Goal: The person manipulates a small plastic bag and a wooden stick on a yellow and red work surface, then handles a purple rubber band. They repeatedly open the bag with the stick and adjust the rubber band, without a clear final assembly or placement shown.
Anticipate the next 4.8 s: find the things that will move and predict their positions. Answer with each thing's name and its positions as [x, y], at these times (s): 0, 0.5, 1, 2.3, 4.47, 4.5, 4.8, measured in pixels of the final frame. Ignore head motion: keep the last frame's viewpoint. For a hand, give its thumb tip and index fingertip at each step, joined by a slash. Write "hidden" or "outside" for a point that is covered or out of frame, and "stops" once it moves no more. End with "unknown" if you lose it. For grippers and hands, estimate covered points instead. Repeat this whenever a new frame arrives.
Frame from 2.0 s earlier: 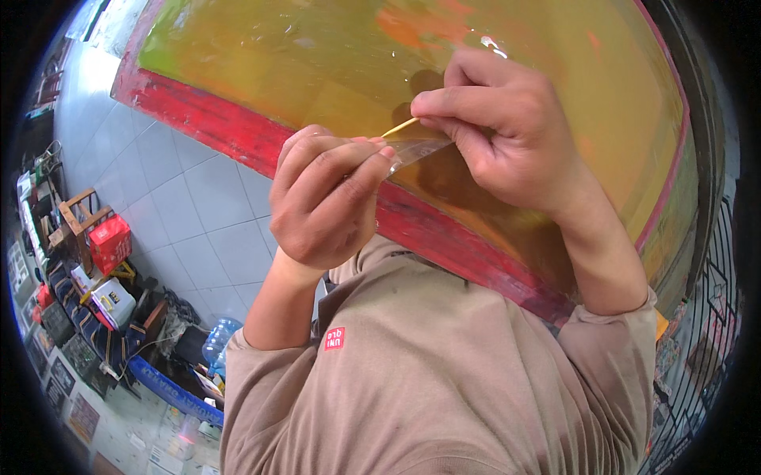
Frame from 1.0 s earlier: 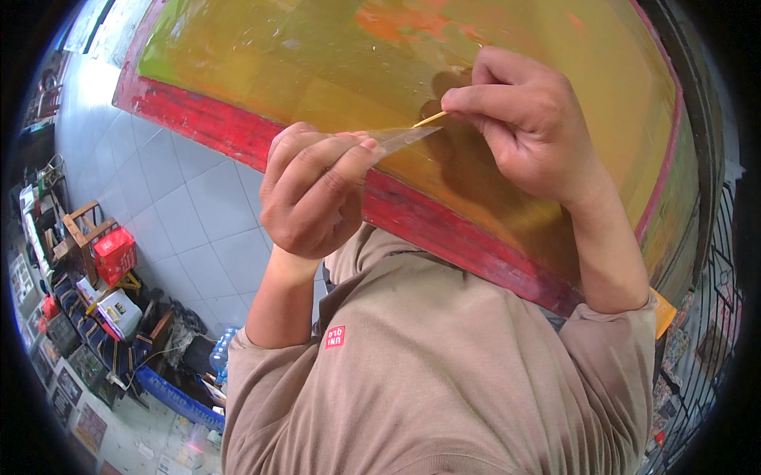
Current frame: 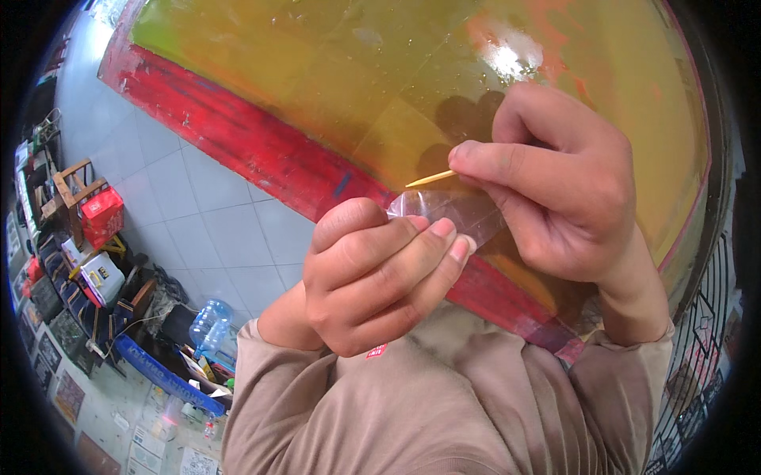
thin wooden stick: [433, 178] [460, 184] [482, 184] [450, 179] [444, 170] [447, 171] [478, 178]
left hand: [439, 260]/[458, 242] [442, 254]/[460, 247] [449, 243]/[462, 240] stops
right hand: [478, 173]/[466, 158] [501, 180]/[490, 165] [521, 184]/[515, 167] [498, 178]/[486, 162] [494, 170]/[476, 158] [496, 173]/[477, 160] [520, 177]/[506, 164]

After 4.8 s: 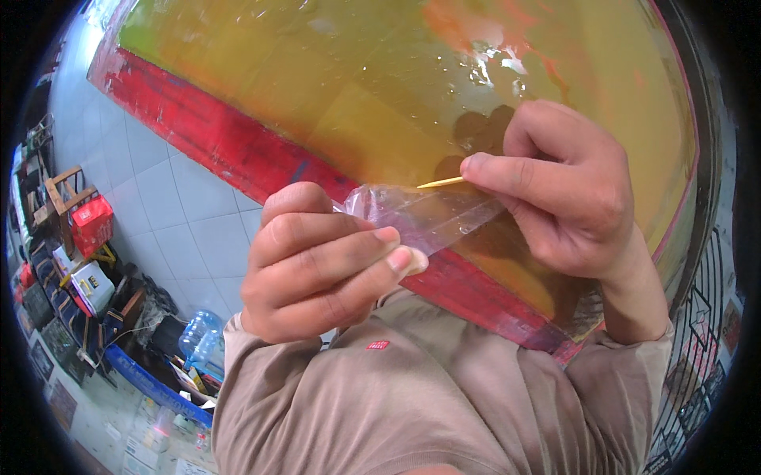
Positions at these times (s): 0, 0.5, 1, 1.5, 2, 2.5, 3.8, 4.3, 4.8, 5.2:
thin wooden stick: [442, 183] [474, 177] [501, 193] [605, 195] [611, 304] hidden hidden hidden hidden hidden
crumpled clear plastic film: [410, 216] [386, 200] [391, 208] [325, 208] [297, 154] [240, 116] [248, 96] [332, 81] [310, 19] [228, 54]
purple band bundle: hidden hidden hidden [622, 326] [622, 326] [620, 303] hidden [308, 190] [290, 202] [290, 189]
left hand: [416, 257]/[410, 251] [401, 244]/[385, 237] [388, 243]/[376, 242] [372, 208]/[362, 173] [327, 165]/[325, 97] [289, 119]/[221, 75] [277, 106]/[237, 36] [315, 192]/[299, 93] outside outside
right hand: [491, 180]/[472, 166] [518, 174]/[505, 165] [537, 192]/[529, 187] [617, 212]/[619, 201] [607, 312]/[610, 310] [611, 294]/[627, 298] unknown

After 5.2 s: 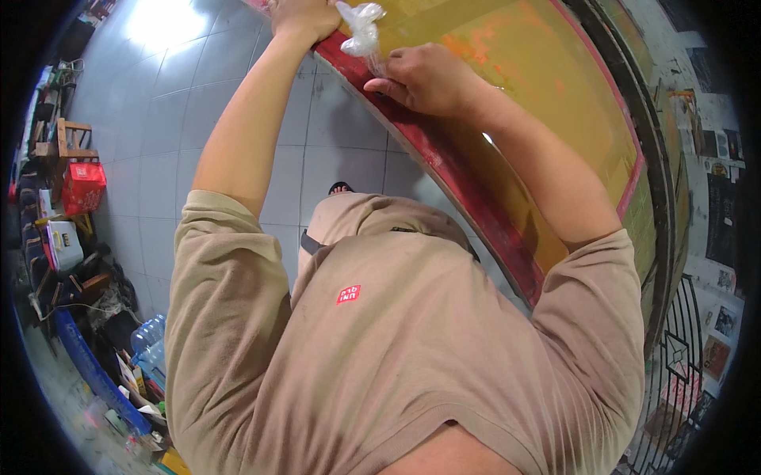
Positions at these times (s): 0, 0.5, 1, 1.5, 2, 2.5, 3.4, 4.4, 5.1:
crumpled clear plastic film: [361, 31] [383, 34] [386, 37] [392, 43] [404, 49] [413, 51] [421, 58] [439, 65] [448, 71]
purple band bundle: [387, 87] [382, 88] [385, 93] [399, 102] [416, 105] [423, 104] [434, 113] [467, 117] [472, 122]
right hand: [369, 84]/[388, 74] [373, 82]/[400, 84] [375, 84]/[404, 91] [390, 94]/[411, 95] [406, 96]/[424, 102] [414, 92]/[426, 103] [424, 102]/[440, 114] [455, 105]/[475, 120] [460, 111]/[470, 121]

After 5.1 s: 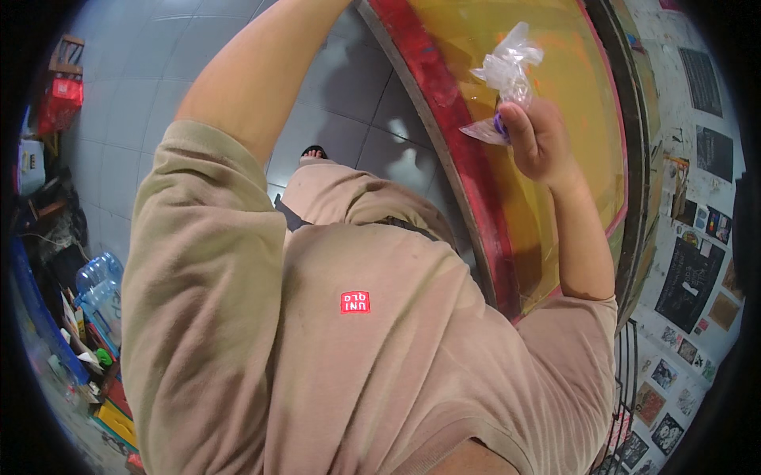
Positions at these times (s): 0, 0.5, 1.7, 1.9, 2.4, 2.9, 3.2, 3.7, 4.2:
thin wooden stick: hidden hidden hidden hidden hidden [542, 324] [542, 324] [532, 309] hidden
crumpled clear plastic film: [508, 69] [605, 198] [547, 226] [552, 227] [556, 213] stops
purple band bundle: [501, 125] [514, 149] [431, 37] [463, 93] [543, 98] [569, 306] [559, 347] [554, 352] [554, 352]
left hand: outside [444, 20]/outside [391, 31]/[402, 33] [420, 95]/[428, 100] [492, 78]/[500, 75] [558, 273]/[582, 265] [550, 276]/[570, 259] [454, 198]/[451, 153] [448, 137]/[460, 118]
right hand: [495, 111]/[498, 124] [535, 193]/[545, 177] [508, 243]/[512, 233] [511, 241]/[514, 231] [536, 256]/[552, 235] [587, 288]/[580, 257] [562, 333]/[560, 325] [524, 318]/[532, 311] [538, 323]/[540, 318]

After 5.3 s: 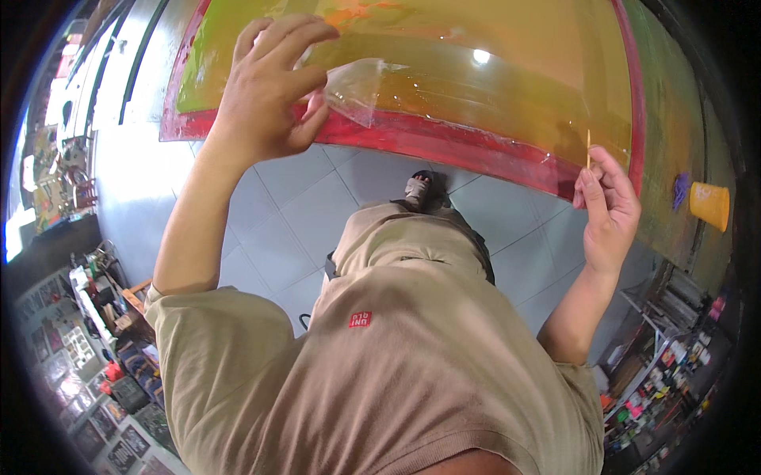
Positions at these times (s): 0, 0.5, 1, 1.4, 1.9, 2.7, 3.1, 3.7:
thin wooden stick: [589, 150] [575, 190] [531, 197] [498, 197] [486, 188] [403, 162] [430, 170] [395, 153]
crumpled clear plastic film: [351, 90] [303, 78] [165, 123] [349, 27] [396, 63] [382, 96] [462, 82] [514, 123]
left hand: [301, 80]/[319, 75] [249, 90]/[265, 60] [199, 159]/[235, 118] [336, 7]/outside [358, 76]/[367, 35] [389, 76]/[406, 83] [427, 51]/[451, 56] [452, 93]/[486, 102]
right hand: [584, 176]/[587, 146] [566, 215]/[572, 197] [515, 221]/[526, 204] [477, 218]/[490, 203] [460, 215]/[479, 194] [395, 187]/[403, 180] [417, 195]/[427, 188] [384, 180]/[391, 170]

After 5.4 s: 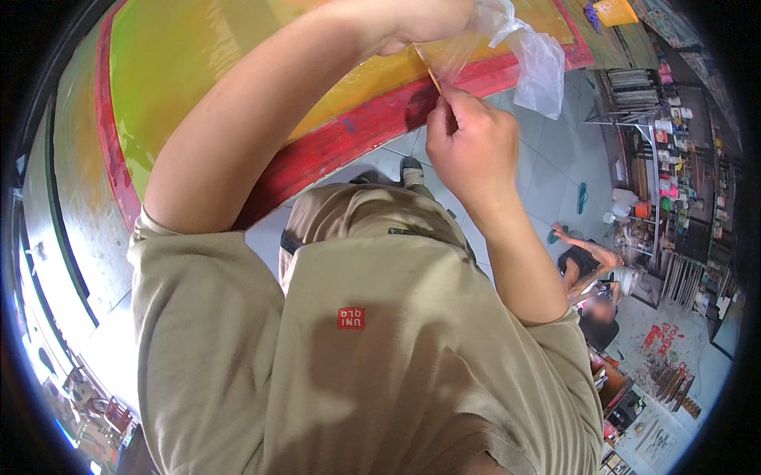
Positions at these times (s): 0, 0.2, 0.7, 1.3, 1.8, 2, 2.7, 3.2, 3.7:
thin wooden stick: [434, 80] [445, 100] [447, 99] [415, 69] [418, 50] [423, 58] [437, 78] [443, 87] [446, 93]
crumpled clear plastic film: [517, 45] [517, 46] [508, 43] [501, 32] [504, 32] [511, 37] [518, 44] [512, 40] [509, 37]
left hand: [469, 27]/[495, 16] [463, 27]/[492, 18] [458, 20]/[486, 10] [462, 17]/[481, 9] [463, 22]/[485, 11] [459, 15]/[491, 5] [461, 11]/[496, 5] [459, 8]/outside outside
right hand: [443, 108]/[440, 100] [450, 120]/[447, 109] [455, 125]/[451, 115] [420, 98]/[427, 98] [409, 80]/[421, 84] [416, 87]/[426, 93] [433, 106]/[440, 110] [442, 115]/[446, 116] [448, 117]/[452, 122]

